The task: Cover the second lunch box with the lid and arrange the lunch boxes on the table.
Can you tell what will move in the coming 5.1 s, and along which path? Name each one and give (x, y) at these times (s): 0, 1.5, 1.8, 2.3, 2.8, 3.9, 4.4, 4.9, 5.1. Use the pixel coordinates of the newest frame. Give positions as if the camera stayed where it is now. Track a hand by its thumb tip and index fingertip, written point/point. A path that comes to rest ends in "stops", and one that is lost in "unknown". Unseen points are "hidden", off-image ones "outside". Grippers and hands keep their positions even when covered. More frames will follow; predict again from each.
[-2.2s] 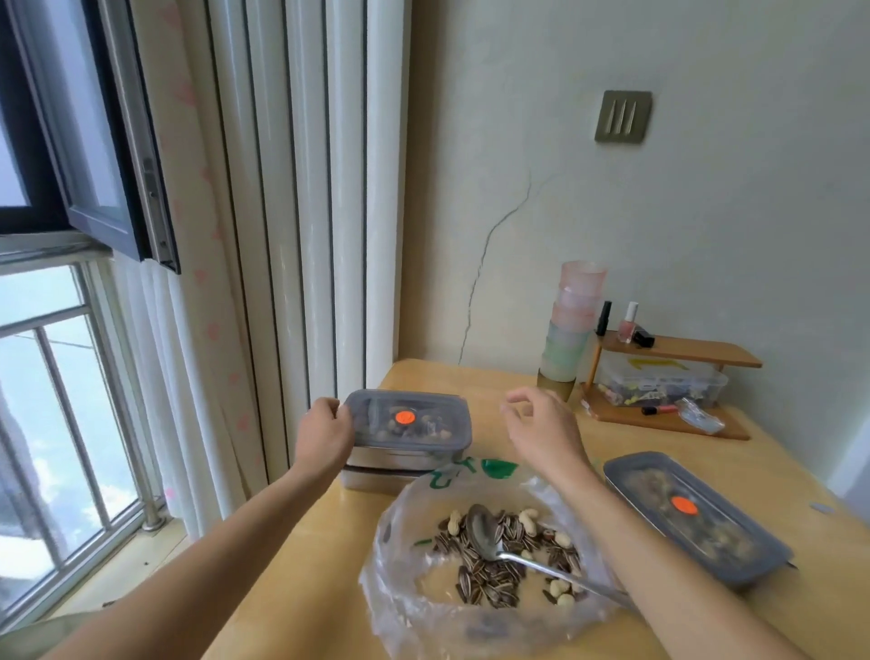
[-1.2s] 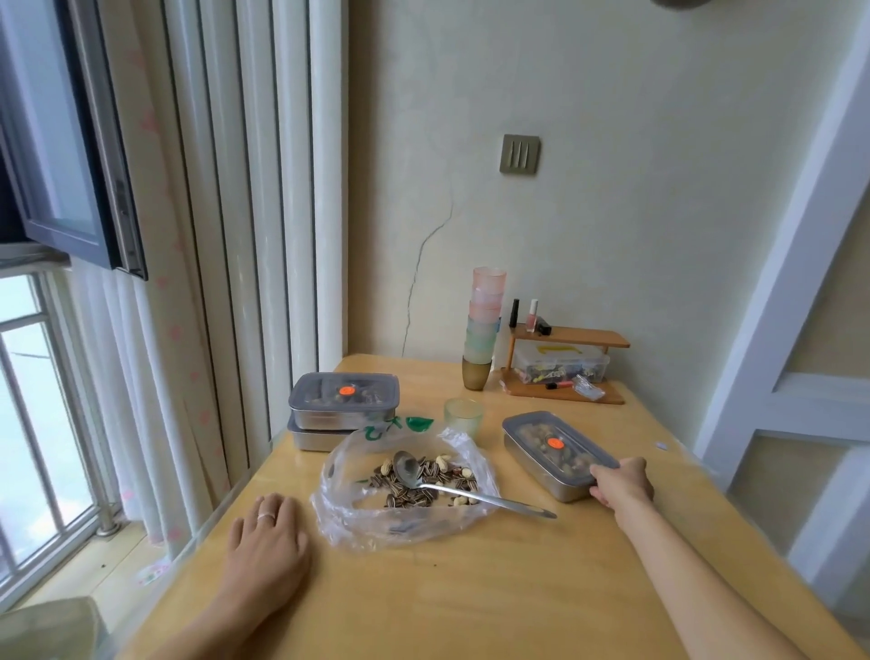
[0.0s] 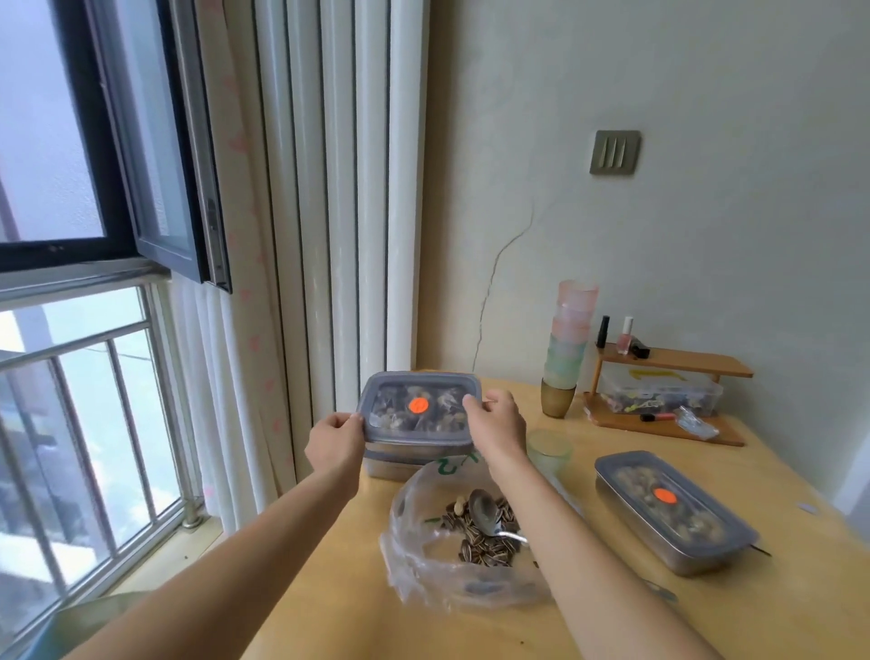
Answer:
filled steel lunch box with grey lid: (419, 414) (690, 491) stops
empty steel lunch box: (397, 467) (370, 440) (398, 578) outside outside outside outside outside outside
translucent grey lid with orange valve: hidden (370, 414) (394, 537) outside outside outside outside (539, 623) outside
left hand: (355, 418)/(361, 424) (311, 439)/(320, 434) (304, 564)/(317, 573) outside/(390, 633) outside/(398, 594) outside/(403, 592) unknown
right hand: (471, 395)/(484, 395) (524, 427)/(515, 420) (454, 484)/(458, 514) (529, 602)/(556, 611) (512, 596)/(530, 606) (521, 597)/(536, 612) (522, 571)/(533, 601) (607, 549)/(620, 590) (780, 601)/outside

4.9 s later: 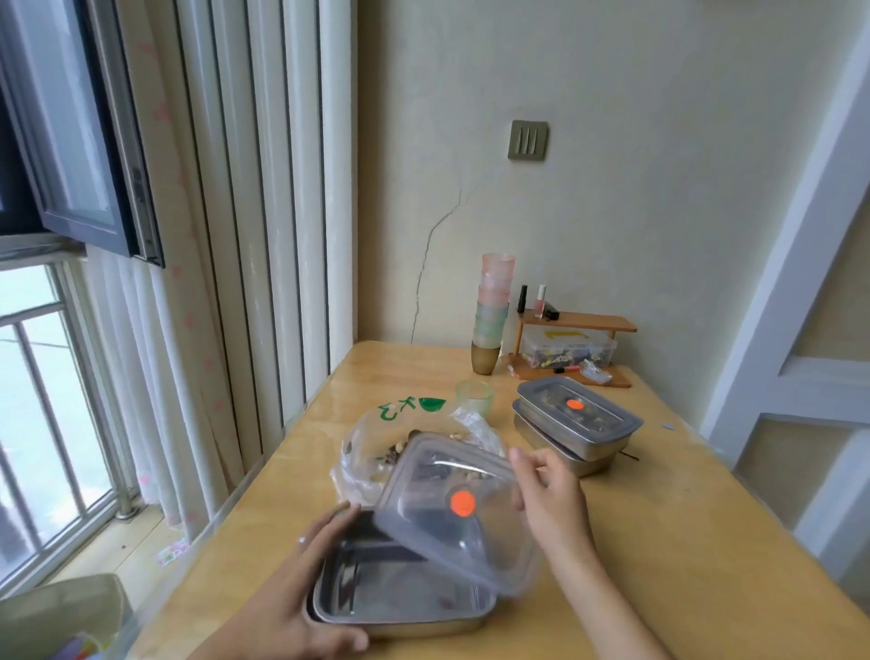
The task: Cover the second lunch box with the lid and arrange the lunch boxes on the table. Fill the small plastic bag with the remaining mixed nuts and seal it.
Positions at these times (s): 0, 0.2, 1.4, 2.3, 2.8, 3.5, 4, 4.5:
empty steel lunch box: (401, 578) (404, 572) (405, 543) stops
translucent grey lid with orange valve: (461, 508) (574, 523) (558, 532) stops
left hand: (373, 612)/(362, 495) (369, 635)/(369, 507) (348, 444)/(357, 452) (360, 451)/(359, 453) (356, 447)/(360, 459) (367, 421)/(370, 410) (414, 416)/(412, 430) (402, 414)/(411, 411)
right hand: (511, 451)/(521, 480) (625, 470)/(633, 507) (483, 378)/(476, 390) (480, 394)/(482, 398) (478, 370)/(480, 382) (421, 434)/(416, 435) (438, 422)/(441, 421) (442, 424)/(435, 419)

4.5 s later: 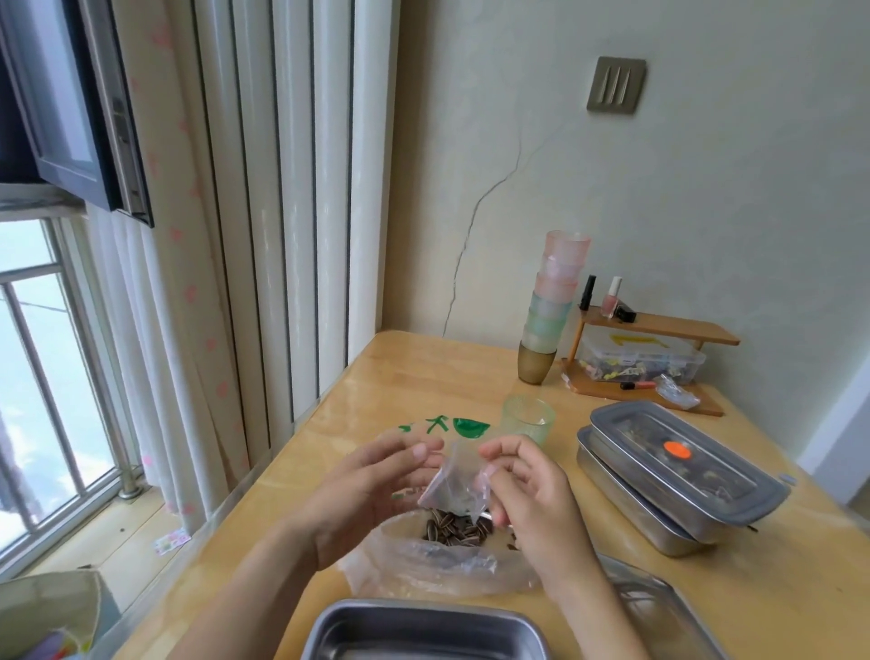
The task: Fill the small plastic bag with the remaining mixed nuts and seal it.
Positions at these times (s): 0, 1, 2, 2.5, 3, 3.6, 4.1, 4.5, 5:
small clear zip bag: (458, 482) (458, 487) (449, 502) (448, 501) (444, 493) (433, 495) (426, 490) (421, 483) (384, 468)
left hand: (433, 453)/(446, 443) (436, 475)/(431, 481) (446, 480)/(452, 484) (438, 486)/(436, 498) (435, 496)/(429, 479) (461, 523)/(456, 466) (455, 511)/(452, 451) (458, 506)/(439, 478) (420, 477)/(398, 464)
right hand: (490, 469)/(481, 462) (495, 463)/(488, 456) (461, 484)/(451, 497) (466, 482)/(468, 500) (478, 498)/(472, 488) (456, 473)/(449, 482) (444, 485)/(427, 464) (453, 481)/(434, 466) (592, 556)/(615, 570)

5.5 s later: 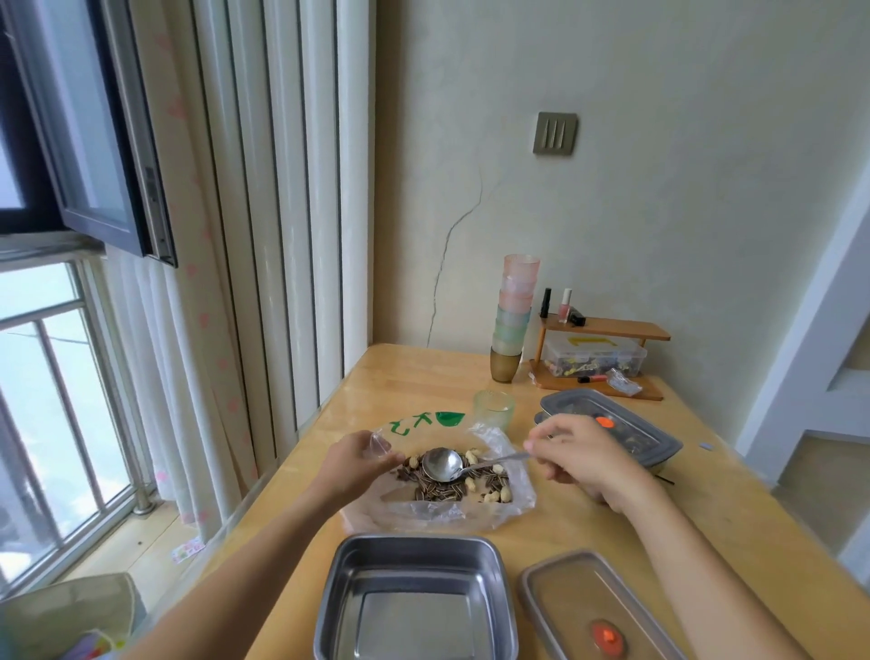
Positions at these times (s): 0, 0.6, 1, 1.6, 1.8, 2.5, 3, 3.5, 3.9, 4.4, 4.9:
small clear zip bag: (378, 445) (388, 427) (398, 425) (416, 407) (442, 395) (433, 441) (428, 469) (428, 466) (426, 463) (433, 452) (433, 440)
long metal spoon: (487, 463) (503, 438) (508, 446) (495, 451) (500, 449) (520, 456) (521, 453) (510, 439) (492, 430) (472, 409) (467, 397)
large plastic bag of mixed nuts: (442, 478) (442, 477) (444, 478) (450, 480) (461, 481) (448, 478) stops
left hand: (405, 455)/(389, 452) (413, 434)/(398, 429) (423, 431)/(407, 429) (440, 413)/(428, 415) (469, 401)/(458, 400) (430, 475)/(422, 433) (441, 478)/(420, 459) (451, 490)/(426, 450) (443, 475)/(421, 457) (452, 459)/(429, 451) (455, 446)/(427, 446)
right hand: (528, 449)/(529, 442) (530, 391)/(529, 414) (505, 398)/(517, 418) (497, 402)/(498, 414) (516, 408)/(513, 427) (552, 425)/(539, 435) (553, 424)/(541, 435) (544, 404)/(532, 416) (532, 393)/(522, 405) (494, 380)/(486, 393) (492, 375)/(485, 386)

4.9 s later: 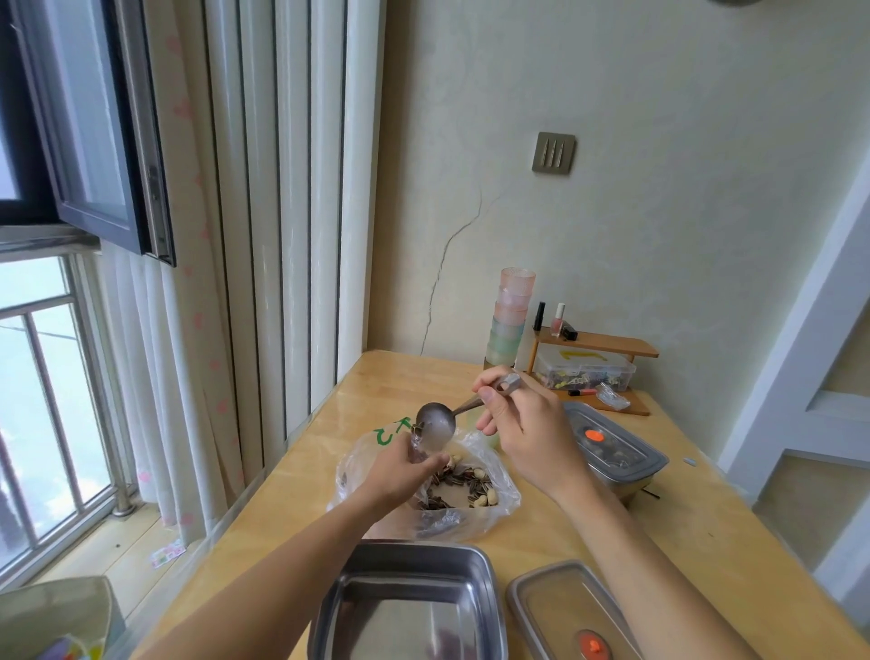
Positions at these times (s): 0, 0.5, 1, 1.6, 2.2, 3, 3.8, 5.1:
small clear zip bag: (427, 448) (421, 449) (402, 445) (421, 451) (411, 444) (408, 453) (415, 468) (430, 460)
long metal spoon: (465, 407) (461, 403) (489, 424) (489, 462) (495, 477) (510, 483) (518, 470) (458, 421)
left hand: (449, 455)/(421, 454) (447, 451)/(427, 444) (420, 441)/(403, 440) (435, 427)/(421, 434) (428, 421)/(416, 430) (433, 446)/(420, 444) (430, 480)/(416, 458) (447, 471)/(424, 455)
right hand: (490, 386)/(483, 397) (485, 386)/(477, 394) (523, 381)/(521, 399) (531, 431)/(524, 454) (541, 445)/(534, 460) (545, 468)/(534, 471) (561, 431)/(546, 444) (467, 395)/(466, 408)

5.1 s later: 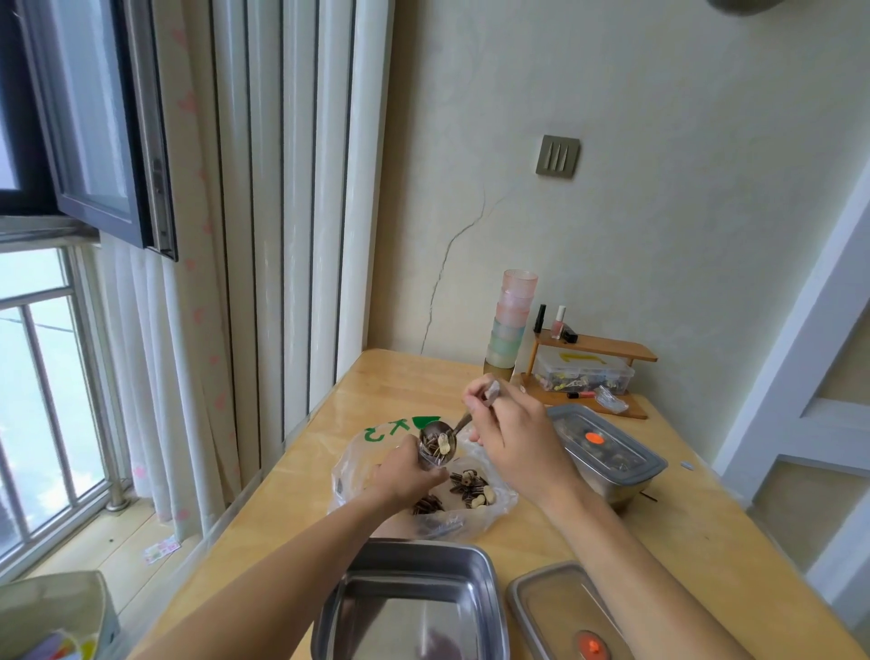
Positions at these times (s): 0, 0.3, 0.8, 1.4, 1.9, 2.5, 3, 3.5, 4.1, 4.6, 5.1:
small clear zip bag: (431, 460) (426, 455) (421, 454) (414, 456) (400, 447) (401, 458) (407, 462) (418, 454) (401, 458) (405, 465) (408, 464)
long metal spoon: (464, 422) (458, 409) (453, 412) (458, 421) (505, 470) (496, 476) (503, 474) (473, 430) (498, 461) (475, 488) (521, 502)
left hand: (448, 471)/(425, 455) (446, 464)/(421, 453) (444, 461)/(425, 447) (436, 464)/(417, 445) (414, 450)/(398, 437) (416, 468)/(397, 450) (422, 481)/(404, 470) (438, 467)/(413, 467) (429, 473)/(409, 458) (428, 484)/(411, 458) (428, 477)/(419, 461)
right hand: (473, 396)/(472, 409) (469, 397)/(465, 402) (472, 398)/(469, 405) (487, 405)/(482, 408) (544, 435)/(535, 463) (531, 451)/(528, 460) (553, 442)/(543, 453) (499, 417)/(491, 422) (551, 437)/(542, 446) (524, 494)/(513, 516) (422, 463)/(419, 463)

